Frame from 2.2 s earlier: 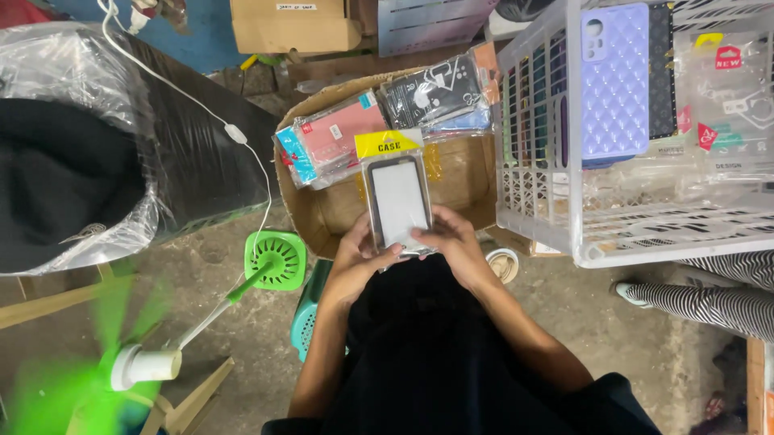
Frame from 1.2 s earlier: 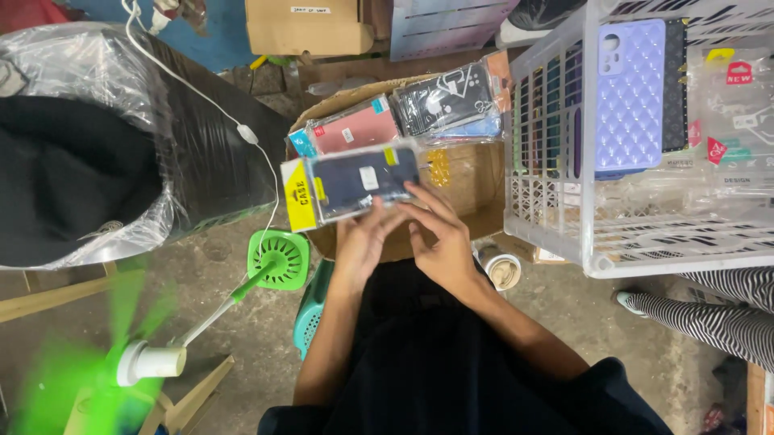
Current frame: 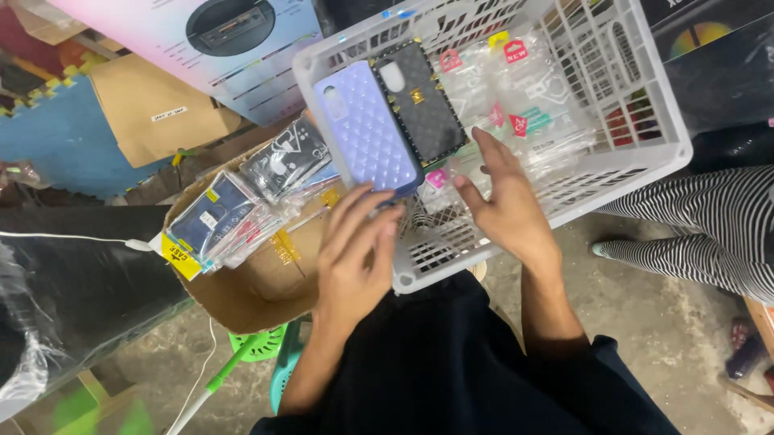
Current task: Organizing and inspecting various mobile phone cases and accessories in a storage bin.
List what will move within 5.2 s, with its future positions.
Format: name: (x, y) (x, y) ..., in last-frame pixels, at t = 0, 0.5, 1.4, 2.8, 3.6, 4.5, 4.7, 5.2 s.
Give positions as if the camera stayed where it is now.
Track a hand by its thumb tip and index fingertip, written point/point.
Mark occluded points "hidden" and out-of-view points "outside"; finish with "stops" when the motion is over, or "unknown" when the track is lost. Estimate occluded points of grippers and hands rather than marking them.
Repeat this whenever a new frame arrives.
black monogram case with gold corners: (420, 104) (420, 104) (435, 104) (545, 85) (633, 56) (632, 140) (545, 153) (455, 191)
clear plastic sleeve with red tag: (466, 97) (466, 97) (466, 97) hidden (485, 95) (474, 92) (456, 99) (423, 72)
left hand: (385, 221)/(392, 208) (432, 203)/(440, 182) (430, 204)/(436, 187) (534, 139)/(509, 139) (488, 154)/(499, 137) (480, 169)/(498, 147) (485, 203)/(498, 182) (375, 243)/(367, 171)
right hand: (461, 177)/(475, 128) (454, 160)/(458, 120) (462, 151)/(474, 106) (587, 145)/(590, 98) (683, 82)/(685, 67) (623, 178)/(618, 128) (575, 202)/(540, 162) (508, 213)/(482, 175)

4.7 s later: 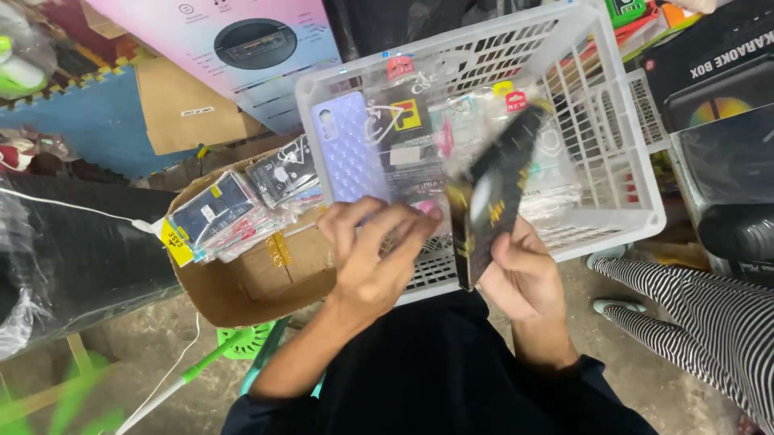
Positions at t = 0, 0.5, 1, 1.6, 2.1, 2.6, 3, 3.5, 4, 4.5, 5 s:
black monogram case with gold corners: (493, 196) (405, 219) (416, 244) (412, 234) (400, 220) (358, 228) (337, 251) (348, 252) (322, 262) (260, 252) (236, 239)
clear plastic sleeve with red tag: (411, 133) (357, 112) (208, 155) (170, 192) (150, 197) (135, 223) (123, 266) (154, 138) (137, 160) (139, 202) (190, 247)
left hand: (421, 234)/(429, 216) (297, 252)/(313, 185) (302, 220)/(315, 228) (285, 226)/(304, 238) (271, 224)/(297, 226) (271, 220)/(293, 215) (260, 220)/(256, 192) (278, 216)/(316, 167) (265, 238)/(283, 184) (247, 262)/(269, 200) (309, 308)/(312, 242)
right hand: (506, 247)/(483, 204) (445, 247)/(432, 207) (450, 263)/(464, 245) (435, 268)/(432, 267) (416, 269)/(406, 266) (408, 310)/(383, 256) (392, 268)/(399, 229) (399, 262)/(406, 227) (372, 267)/(372, 236) (327, 310)/(330, 236) (301, 286)/(313, 258)

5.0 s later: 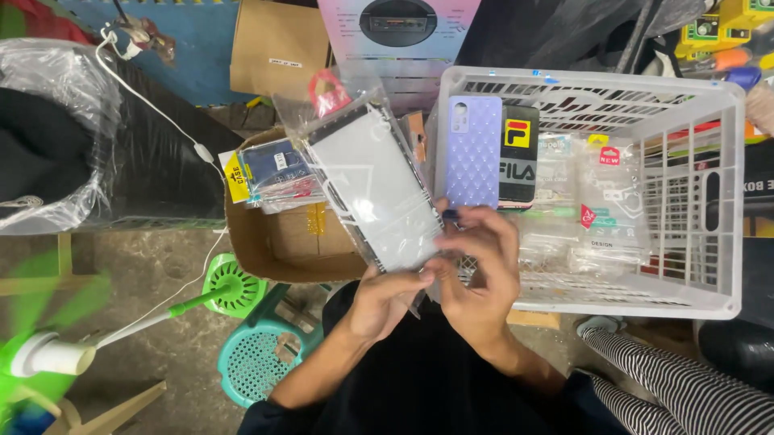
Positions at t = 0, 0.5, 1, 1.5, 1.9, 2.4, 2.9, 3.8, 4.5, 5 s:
navy phone case in yellow-header packet: (271, 166) (271, 166) (271, 166) (271, 166) (271, 166) (271, 166) (271, 166) (296, 153) (272, 163) (270, 165)
black monogram case with gold corners: (375, 187) (297, 214) (232, 203) (259, 202) (244, 208) (234, 209) (245, 195) (243, 164) (256, 166) (250, 172)
clear plastic sleeve with red tag: (365, 179) (290, 209) (230, 201) (257, 200) (239, 206) (225, 208) (237, 194) (239, 165) (254, 166) (247, 173)
left hand: (425, 276)/(435, 216) (310, 268)/(352, 187) (247, 216)/(272, 196) (276, 206)/(279, 188) (262, 209)/(262, 202) (269, 216)/(270, 204) (282, 203)/(271, 186) (259, 169)/(269, 166) (276, 174)/(279, 167) (273, 174)/(275, 171)
right hand: (426, 253)/(451, 230) (386, 263)/(390, 261) (341, 262)/(320, 243) (321, 248)/(330, 238) (318, 240)/(320, 234) (306, 234)/(310, 216) (323, 209)/(327, 194) (328, 165)/(327, 159) (313, 169)/(318, 162) (319, 170)/(329, 159)

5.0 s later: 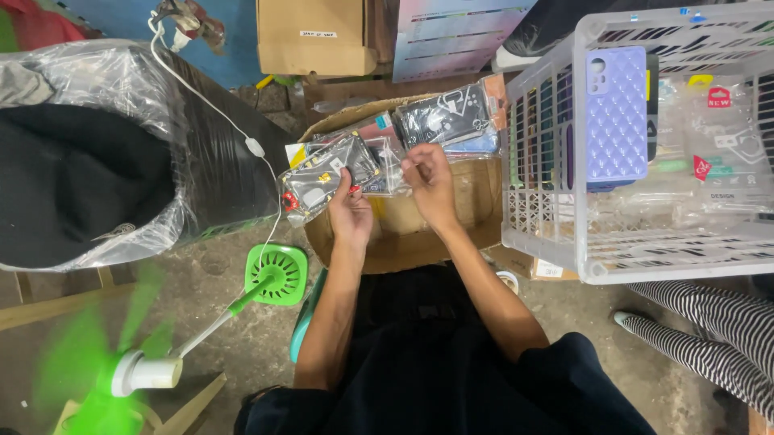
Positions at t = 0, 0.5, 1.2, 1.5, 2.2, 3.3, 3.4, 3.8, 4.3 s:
navy phone case in yellow-header packet: (339, 163) hidden hidden hidden hidden (322, 170) stops
black monogram case with gold corners: (333, 175) (346, 173) (350, 178) (348, 176) (346, 177) (356, 143) (350, 145) (355, 135) (355, 135)
clear plastic sleeve with red tag: (329, 176) (343, 174) (348, 178) (345, 178) (344, 177) (351, 144) (346, 146) (351, 136) (351, 136)
left hand: (344, 173)/(343, 169) (355, 177)/(356, 171) (364, 186)/(362, 177) (356, 183)/(356, 175) (355, 182)/(351, 170) (333, 181)/(321, 177) (337, 178)/(310, 177) (359, 185)/(335, 178) (568, 194)/(572, 182)
right hand: (405, 164)/(414, 151) (397, 166)/(398, 154) (400, 168)/(393, 162) (412, 169)/(406, 160) (398, 174)/(401, 160) (391, 147)/(406, 134) (385, 155)/(398, 138) (401, 194)/(410, 154) (659, 238)/(649, 218)

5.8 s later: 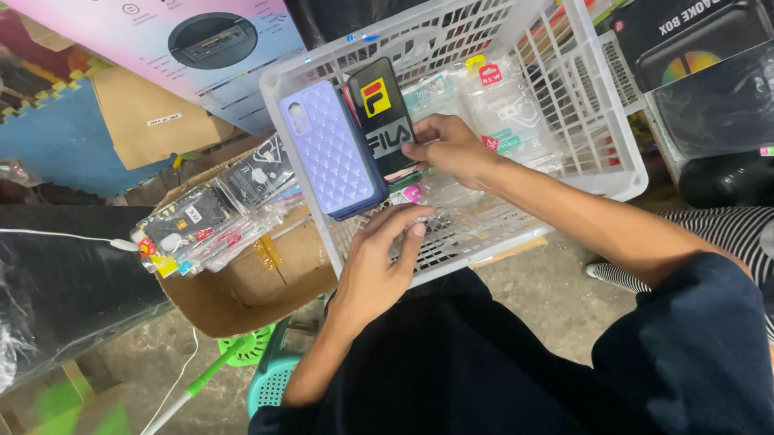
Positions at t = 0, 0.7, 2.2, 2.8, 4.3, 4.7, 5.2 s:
black FILA phone case: (383, 117) (495, 79) (559, 106) (455, 127) (332, 227) (342, 235) (363, 215)
clear 'elegant' silicon case sleeve: hidden hidden (462, 131) (383, 136) (149, 191) (130, 206) (101, 275)
left hand: (420, 226)/(428, 211) (453, 205)/(459, 190) (428, 192)/(426, 188) (395, 260)/(409, 252) (278, 240)/(278, 231) (282, 248)/(281, 225) (247, 239)/(254, 216)
right hand: (404, 151)/(408, 139) (517, 142)/(520, 103) (560, 177)/(565, 147) (461, 191)/(467, 162) (397, 259)/(361, 252) (391, 234)/(397, 182) (415, 228)/(430, 197)

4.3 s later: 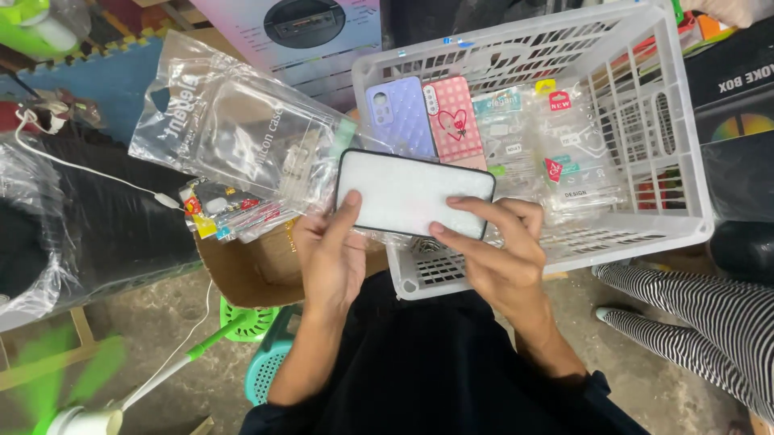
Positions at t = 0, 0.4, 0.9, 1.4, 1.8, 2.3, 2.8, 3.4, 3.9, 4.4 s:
black FILA phone case: (415, 196) (419, 205) (440, 191) (414, 211) (395, 222) (391, 214) (361, 199) (319, 200) (233, 224) (222, 230)
clear 'elegant' silicon case sleeve: (248, 127) (228, 138) (188, 199) (209, 138) (252, 113) (336, 134) (329, 171) (311, 193) (224, 214) (211, 222)
left hand: (352, 200)/(353, 191) (356, 208)/(356, 187) (323, 193)/(330, 173) (356, 192)/(348, 163) (363, 213)/(340, 137) (406, 245)/(413, 213) (395, 252)/(401, 222) (349, 269)/(341, 227) (255, 321)/(245, 246) (245, 260)/(227, 247)
right hand: (464, 240)/(437, 225) (459, 216)/(475, 167) (483, 215)/(503, 188) (450, 231)/(463, 207) (440, 242)/(449, 219) (415, 260)/(464, 192) (408, 268)/(427, 215) (380, 282)/(377, 276) (307, 256)/(310, 247) (267, 259)/(269, 244)

